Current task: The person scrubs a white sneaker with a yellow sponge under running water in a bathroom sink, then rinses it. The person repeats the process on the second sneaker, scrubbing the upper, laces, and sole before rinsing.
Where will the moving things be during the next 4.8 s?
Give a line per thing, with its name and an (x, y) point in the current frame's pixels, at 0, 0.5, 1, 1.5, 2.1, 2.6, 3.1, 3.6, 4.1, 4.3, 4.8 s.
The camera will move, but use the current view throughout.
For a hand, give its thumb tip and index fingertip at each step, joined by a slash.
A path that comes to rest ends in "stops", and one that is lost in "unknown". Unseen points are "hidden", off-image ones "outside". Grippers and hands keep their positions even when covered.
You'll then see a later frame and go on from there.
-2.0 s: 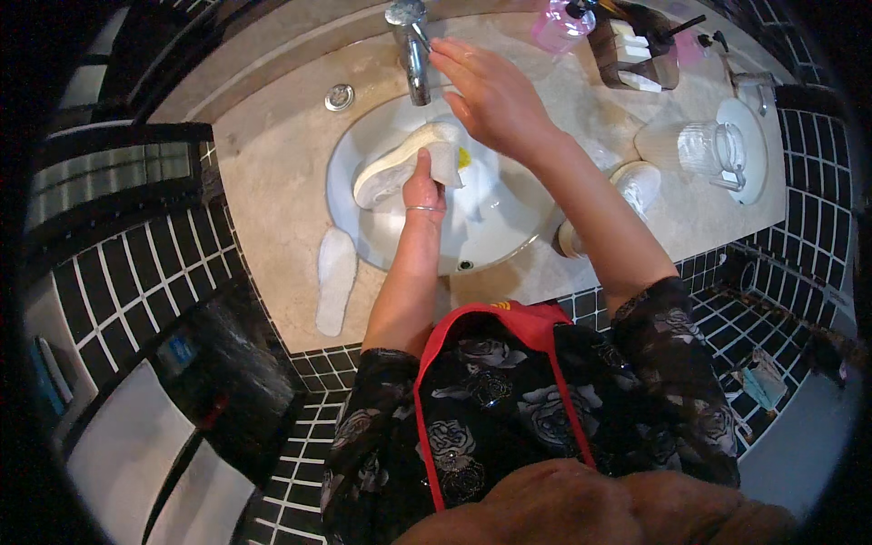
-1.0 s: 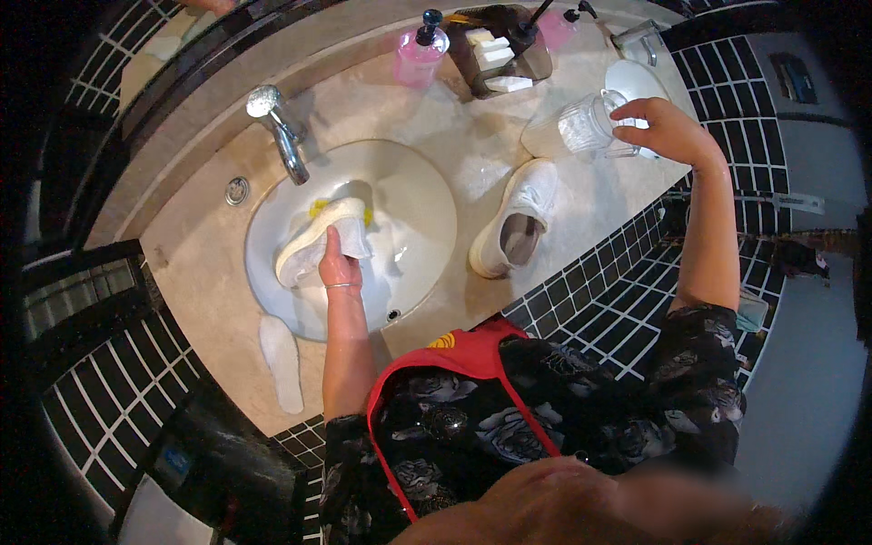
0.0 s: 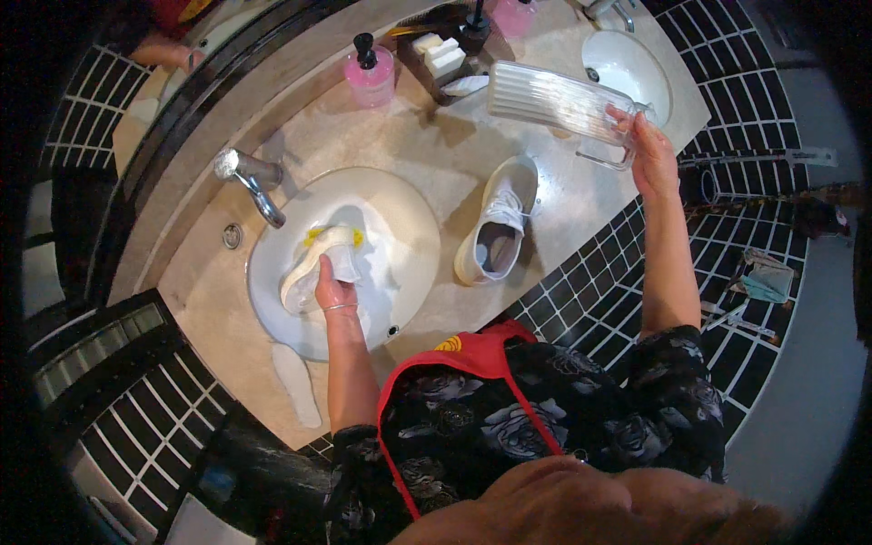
white sneaker: (317, 267) (317, 270) (317, 268) (323, 272) (324, 274) (320, 281) (325, 280) (330, 294) (342, 278) (334, 281) (330, 283)
yellow scrubbing brush: (331, 234) (331, 234) (331, 234) (331, 234) (331, 234) (331, 234) (331, 234) (331, 243) (374, 225) (354, 266) (326, 256)
clear ribbed jug of white powder: (565, 105) (560, 130) (544, 118) (524, 120) stops
left hand: (321, 256)/(329, 248) (322, 258)/(328, 248) (320, 258)/(326, 247) (327, 261)/(332, 251) (331, 263)/(338, 254) (328, 275)/(336, 261) (309, 283)/(330, 260) (326, 299)/(337, 283) (356, 271)/(372, 272) (363, 271)/(375, 281) (354, 275)/(351, 271)
right hand: (642, 117)/(623, 131) (592, 128)/(585, 119) (576, 119)/(580, 116) (561, 52)/(564, 81) (519, 88)/(482, 127) (345, 296)/(323, 275) (371, 289)/(352, 274) (350, 245)/(341, 229) (390, 227)/(396, 216) (364, 272)/(362, 245) (352, 272)/(348, 242)

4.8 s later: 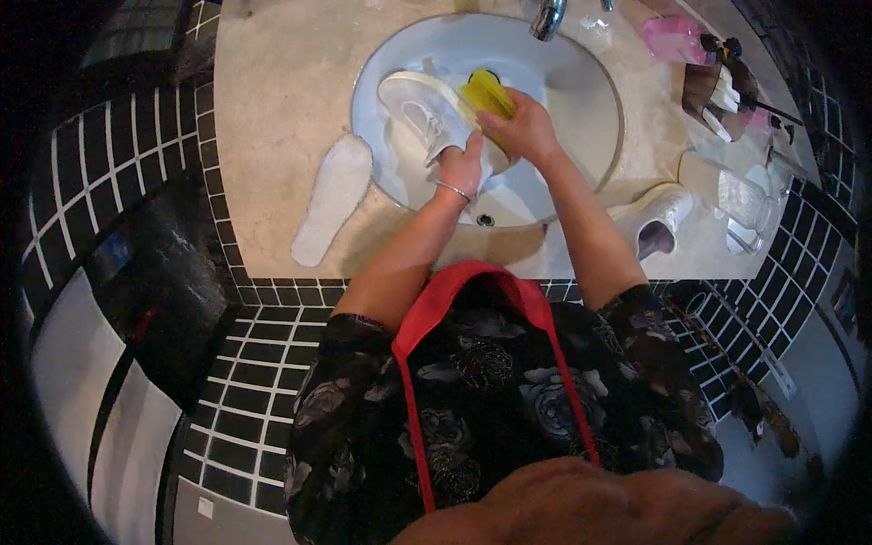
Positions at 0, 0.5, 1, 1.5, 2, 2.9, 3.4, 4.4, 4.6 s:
white sneaker: (439, 119) (440, 121) (443, 121) (440, 108) (437, 99) (434, 101) (440, 103) stops
yellow scrubbing brush: (492, 98) (516, 124) (537, 150) (517, 122) (495, 88) (483, 84) (498, 137) (512, 92) (516, 130)
left hand: (479, 135)/(467, 127) (474, 135)/(465, 128) (467, 129)/(469, 128) (467, 108)/(491, 115) (462, 80)/(498, 88) (453, 87)/(485, 97) (451, 84)/(483, 90) (450, 84)/(488, 95) (453, 83)/(490, 94)
right hand: (496, 135)/(510, 104) (507, 141)/(517, 120) (516, 146)/(523, 127) (504, 130)/(523, 114) (496, 120)/(509, 107) (483, 111)/(500, 83) (485, 140)/(502, 110) (504, 115)/(521, 107) (500, 127)/(521, 107)

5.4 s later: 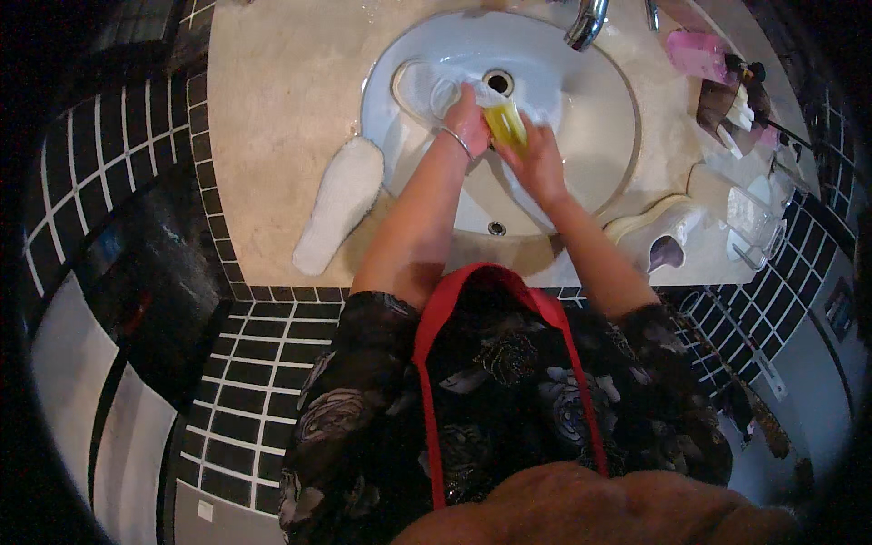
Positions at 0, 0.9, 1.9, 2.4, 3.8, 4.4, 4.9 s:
white sneaker: (450, 98) (452, 97) (453, 96) (454, 95) (458, 138) (457, 137) (469, 142)
yellow scrubbing brush: (507, 128) (528, 90) (524, 76) (520, 95) (525, 140) (512, 88) (572, 138)
left hand: (462, 83)/(499, 91) (471, 81)/(502, 93) (512, 117)/(508, 117) (500, 127)/(500, 120) (491, 83)/(508, 101) (479, 76)/(510, 92) (525, 114)/(517, 117)
right hand: (496, 141)/(519, 108) (511, 113)/(528, 104) (505, 79)/(526, 74) (508, 105)/(523, 95) (511, 133)/(535, 109) (506, 113)/(528, 96) (565, 140)/(564, 139)

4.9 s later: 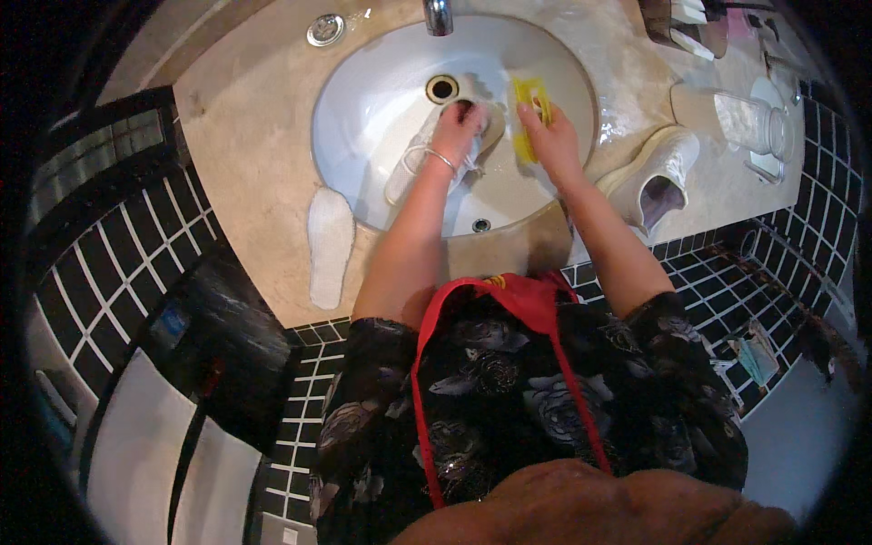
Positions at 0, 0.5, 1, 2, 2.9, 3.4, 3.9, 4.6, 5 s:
white sneaker: (439, 153) (435, 135) (437, 135) (439, 142) (440, 146) (435, 143) (426, 140) (441, 132) (423, 143)
yellow scrubbing brush: (531, 112) (470, 121) (471, 93) (459, 96) (462, 125) (468, 80) (466, 61) (486, 84) (480, 87)
left hand: (478, 107)/(477, 112) (445, 95)/(453, 100) (444, 95)/(454, 100) (424, 97)/(459, 99) (429, 101)/(447, 100) (439, 93)/(435, 92) (423, 97)/(430, 95) (453, 109)/(454, 97) (467, 142)/(467, 135)
right hand: (521, 116)/(528, 115) (460, 118)/(474, 104) (462, 108)/(480, 84) (449, 113)/(466, 84) (449, 133)/(462, 103) (459, 89)/(476, 70) (447, 96)/(465, 74) (475, 105)/(489, 87) (468, 101)/(477, 92)

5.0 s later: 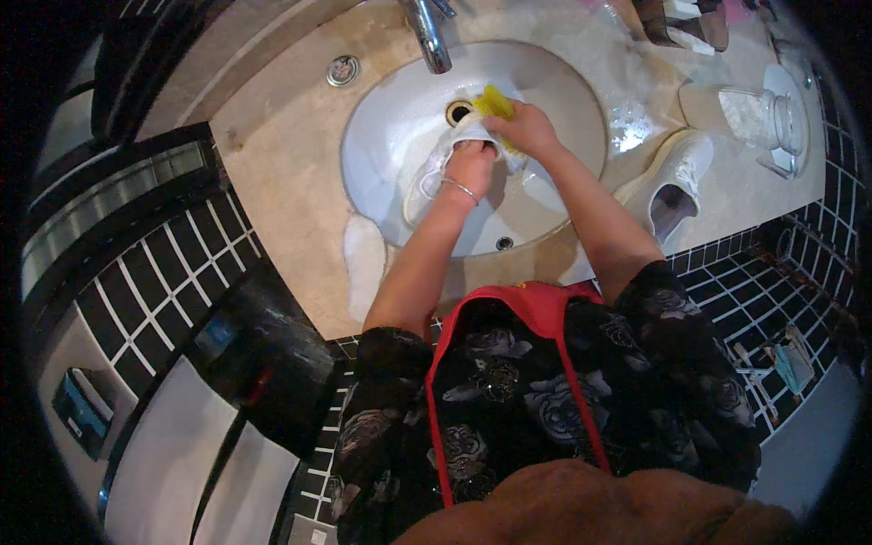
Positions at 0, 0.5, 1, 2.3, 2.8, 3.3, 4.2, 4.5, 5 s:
white sneaker: (448, 166) (440, 174) (440, 173) (445, 157) (458, 159) (458, 171) (469, 163) (474, 169) (473, 171)
yellow scrubbing brush: (496, 109) (473, 104) (476, 136) (527, 121) (509, 136) (517, 138) (522, 166) (484, 131) (477, 134)
left hand: (489, 163)/(489, 156) (484, 172)/(486, 162) (486, 174)/(488, 166) (466, 164)/(462, 154) (449, 143)/(455, 157) (453, 167)/(457, 173) (477, 157)/(476, 162) stops
right hand: (485, 124)/(495, 114) (470, 125)/(484, 102) (469, 154)/(483, 124) (517, 125)/(526, 112) (501, 144)/(516, 120) (505, 149)/(518, 123) (504, 171)/(515, 138) (487, 151)/(494, 129) (472, 154)/(475, 132)

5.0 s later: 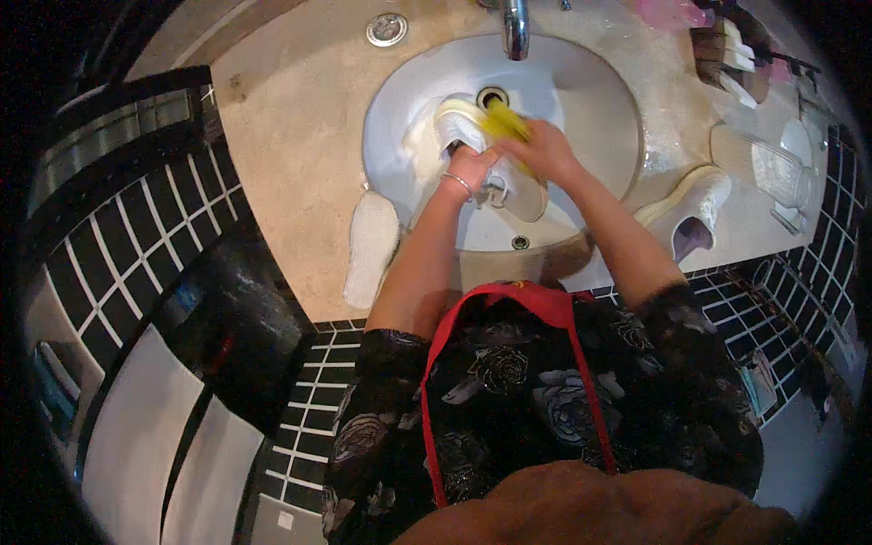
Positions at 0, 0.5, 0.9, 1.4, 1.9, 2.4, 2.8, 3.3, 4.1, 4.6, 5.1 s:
white sneaker: (490, 161) (491, 152) (491, 146) (492, 143) (498, 140) (501, 139) (476, 133) (501, 148) (469, 140) (465, 136) (476, 141)
yellow scrubbing brush: (507, 125) (534, 141) (500, 118) (522, 126) (552, 147) (546, 133) (565, 126) (541, 101) (522, 100) (528, 95) (531, 89)
left hand: (499, 150)/(495, 152) (494, 143)/(498, 134) (495, 144)/(498, 120) (496, 145)/(498, 140) (495, 139)/(487, 139) (523, 148)/(497, 147) (486, 107)/(483, 117) (508, 119)/(506, 121) (453, 132)/(469, 124) (501, 119)/(506, 108) (513, 121)/(510, 104)
right hand: (499, 145)/(503, 123) (526, 153)/(535, 122) (496, 136)/(506, 104) (507, 136)/(518, 107) (535, 151)/(547, 122) (538, 142)/(553, 137) (545, 124)/(556, 106) (534, 126)/(541, 113) (518, 113)/(538, 92) (520, 107)/(531, 102) (506, 112)/(530, 86)

